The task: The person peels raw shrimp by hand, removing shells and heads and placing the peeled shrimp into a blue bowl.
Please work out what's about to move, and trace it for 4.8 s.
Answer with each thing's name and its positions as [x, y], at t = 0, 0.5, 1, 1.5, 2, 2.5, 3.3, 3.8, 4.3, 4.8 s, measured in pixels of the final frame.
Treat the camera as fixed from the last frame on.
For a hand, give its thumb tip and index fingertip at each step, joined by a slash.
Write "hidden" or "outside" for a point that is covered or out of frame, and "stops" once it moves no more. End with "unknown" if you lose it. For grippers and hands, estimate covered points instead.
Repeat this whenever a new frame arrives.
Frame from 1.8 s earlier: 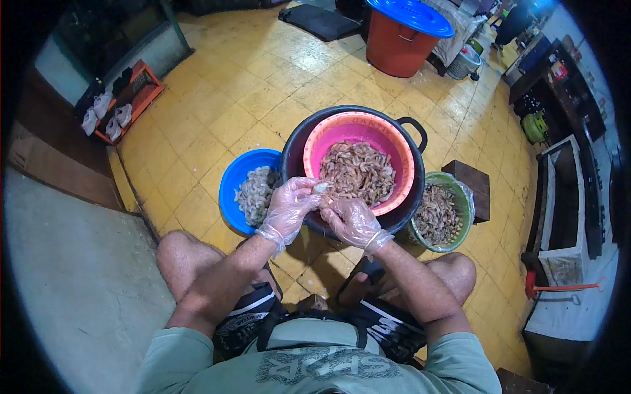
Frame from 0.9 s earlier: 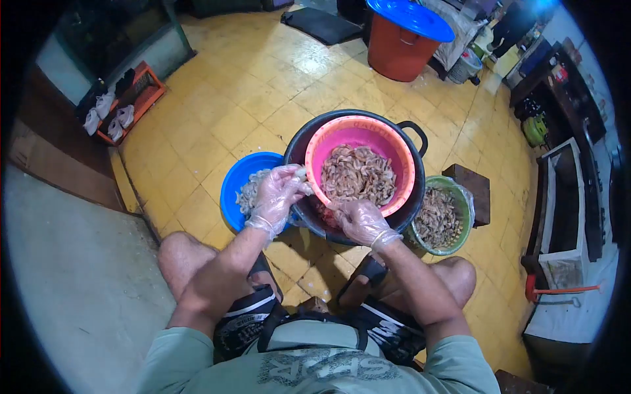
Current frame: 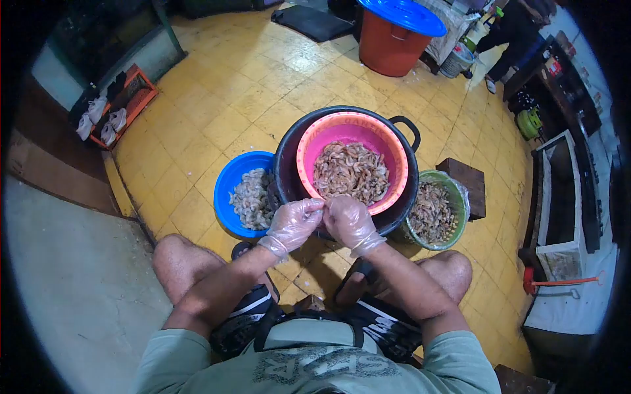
raw shrimp: [324, 204] [313, 199] [310, 198] hidden hidden hidden hidden hidden hidden hidden
raw shrimp: hidden hidden hidden hidden [357, 161] [368, 175] [326, 196] [346, 171] [341, 170] [314, 170]
left hand: [321, 214]/[322, 205] [308, 199]/[311, 191] [302, 194]/[304, 189] [255, 187]/[252, 171] [275, 180]/[273, 166] [323, 202]/[325, 186] [320, 202]/[321, 196] [338, 176]/[343, 171] [337, 172]/[341, 168] [308, 173]/[315, 170]
right hand: [327, 211]/[331, 210] [335, 211]/[341, 210] [319, 214]/[320, 216] [375, 166]/[374, 164] [359, 163]/[363, 160] [369, 179]/[369, 179] [334, 201]/[332, 196] [360, 171]/[360, 157] [339, 187]/[334, 177] [342, 206]/[344, 205]

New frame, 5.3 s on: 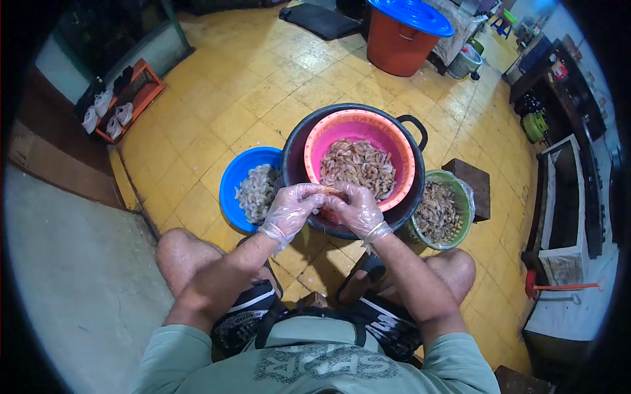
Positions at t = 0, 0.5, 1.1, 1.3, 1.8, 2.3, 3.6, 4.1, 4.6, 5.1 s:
raw shrimp: [331, 191] [317, 181] [327, 195] [327, 196] [314, 193] [326, 202] [330, 197] [326, 195] [294, 181] [258, 167]
left hand: [322, 198]/[324, 192] [312, 183]/[319, 183] [322, 197]/[322, 197] [320, 196]/[321, 194] [313, 187]/[314, 180] [330, 203]/[330, 196] [328, 199]/[327, 192] [321, 194]/[321, 183] [292, 182]/[288, 179] [257, 174]/[258, 165]
right hand: [327, 199]/[326, 190] [337, 201]/[336, 201] [335, 201]/[336, 203] [336, 201]/[337, 202] [338, 204]/[342, 196] [334, 205]/[334, 195] [329, 200]/[329, 199] [339, 193]/[339, 195] [333, 209]/[334, 210] [333, 218]/[333, 217]

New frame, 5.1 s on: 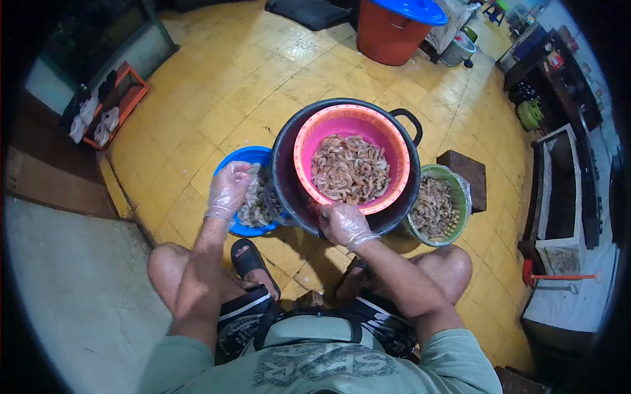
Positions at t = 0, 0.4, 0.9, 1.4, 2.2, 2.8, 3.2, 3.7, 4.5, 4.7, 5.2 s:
raw shrimp: [246, 171] [304, 187] [234, 153] hidden hidden hidden hidden hidden hidden hidden hidden
raw shrimp: hidden hidden hidden hidden [351, 177] [329, 200] [312, 187] [325, 201] [321, 198] [318, 197] [309, 187]
left hand: [245, 179]/[246, 170] [304, 193]/[302, 178] [223, 148]/[221, 142] [234, 157]/[231, 150] [325, 193]/[331, 172] [319, 202]/[321, 197] [306, 192]/[308, 182] [320, 208]/[318, 199] [319, 208]/[317, 194] [316, 206]/[316, 192] [307, 193]/[303, 179]
right hand: [327, 221]/[327, 219] [310, 205]/[309, 187] [307, 202]/[307, 196] [292, 177]/[290, 175] [355, 183]/[355, 175] [334, 209]/[332, 204] [330, 215]/[332, 210] [328, 206]/[329, 203] [327, 210]/[322, 200] [323, 211]/[322, 208] [330, 212]/[333, 212]

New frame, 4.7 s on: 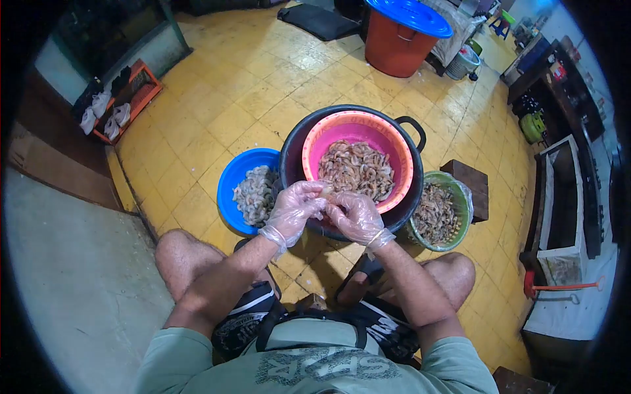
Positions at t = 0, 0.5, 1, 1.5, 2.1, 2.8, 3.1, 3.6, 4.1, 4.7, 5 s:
raw shrimp: [324, 194] [317, 184] [330, 200] [334, 203] [330, 202] [323, 204] [315, 197] hidden hidden hidden hidden
left hand: [323, 202]/[322, 189] [314, 190]/[311, 177] [328, 209]/[329, 202] [328, 210]/[330, 204] [321, 205]/[325, 200] [318, 202]/[319, 197] [312, 196]/[314, 191] [249, 164]/[248, 159] [249, 182]/[246, 184] [278, 177]/[276, 170] [276, 187]/[275, 177]
right hand: [329, 207]/[328, 204] [335, 211]/[338, 211] [332, 211]/[336, 207] [335, 207]/[339, 207] [334, 205]/[343, 207] [335, 211]/[343, 211] [338, 209]/[346, 210] [346, 226]/[347, 225] [355, 158]/[355, 156] [352, 149]/[353, 146] [342, 149]/[343, 143]

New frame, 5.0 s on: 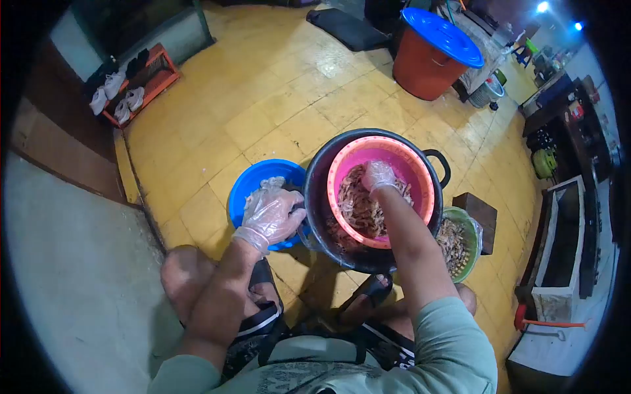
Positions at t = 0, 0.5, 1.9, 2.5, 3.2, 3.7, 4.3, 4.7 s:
raw shrimp: hidden [356, 218] [372, 242] [363, 238] [360, 239] [356, 232] [357, 241] [358, 245]
left hand: [303, 215]/[301, 203] [302, 206]/[301, 196] [363, 249]/[366, 238] [356, 244]/[359, 232] [353, 242]/[354, 235] [345, 231]/[349, 223] [352, 248]/[353, 241] [351, 249]/[352, 243]
right hand: [365, 173]/[367, 166] [358, 220]/[369, 220] [370, 246]/[371, 243] [356, 248]/[357, 244] [362, 247]/[363, 248] [368, 243]/[365, 238] [357, 252]/[360, 245] [356, 252]/[359, 247]

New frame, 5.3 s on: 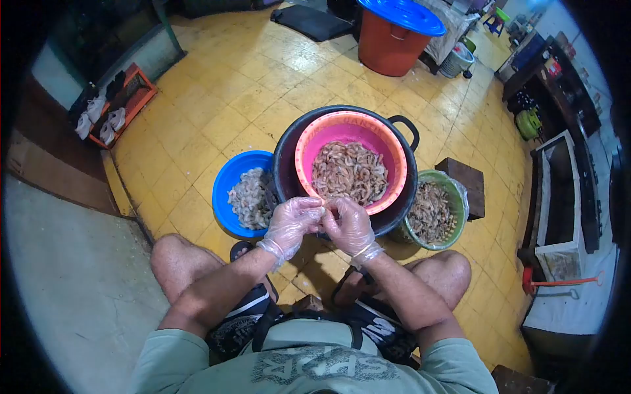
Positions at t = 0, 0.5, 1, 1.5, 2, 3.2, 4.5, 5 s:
raw shrimp: hidden hidden hidden hidden hidden [325, 198] [317, 197] [306, 184]
left hand: [318, 211]/[320, 204] [320, 214]/[321, 206] [316, 208]/[315, 196] [247, 181]/[244, 178] [260, 176]/[256, 164] [313, 200]/[315, 193] [309, 196]/[313, 188] [298, 184]/[301, 175]
right hand: [326, 214]/[329, 209] [323, 216]/[329, 213] [331, 207]/[338, 209] [359, 199]/[363, 200] [374, 181]/[376, 179] [336, 210]/[334, 205] [326, 209]/[328, 211] [332, 215]/[334, 212]

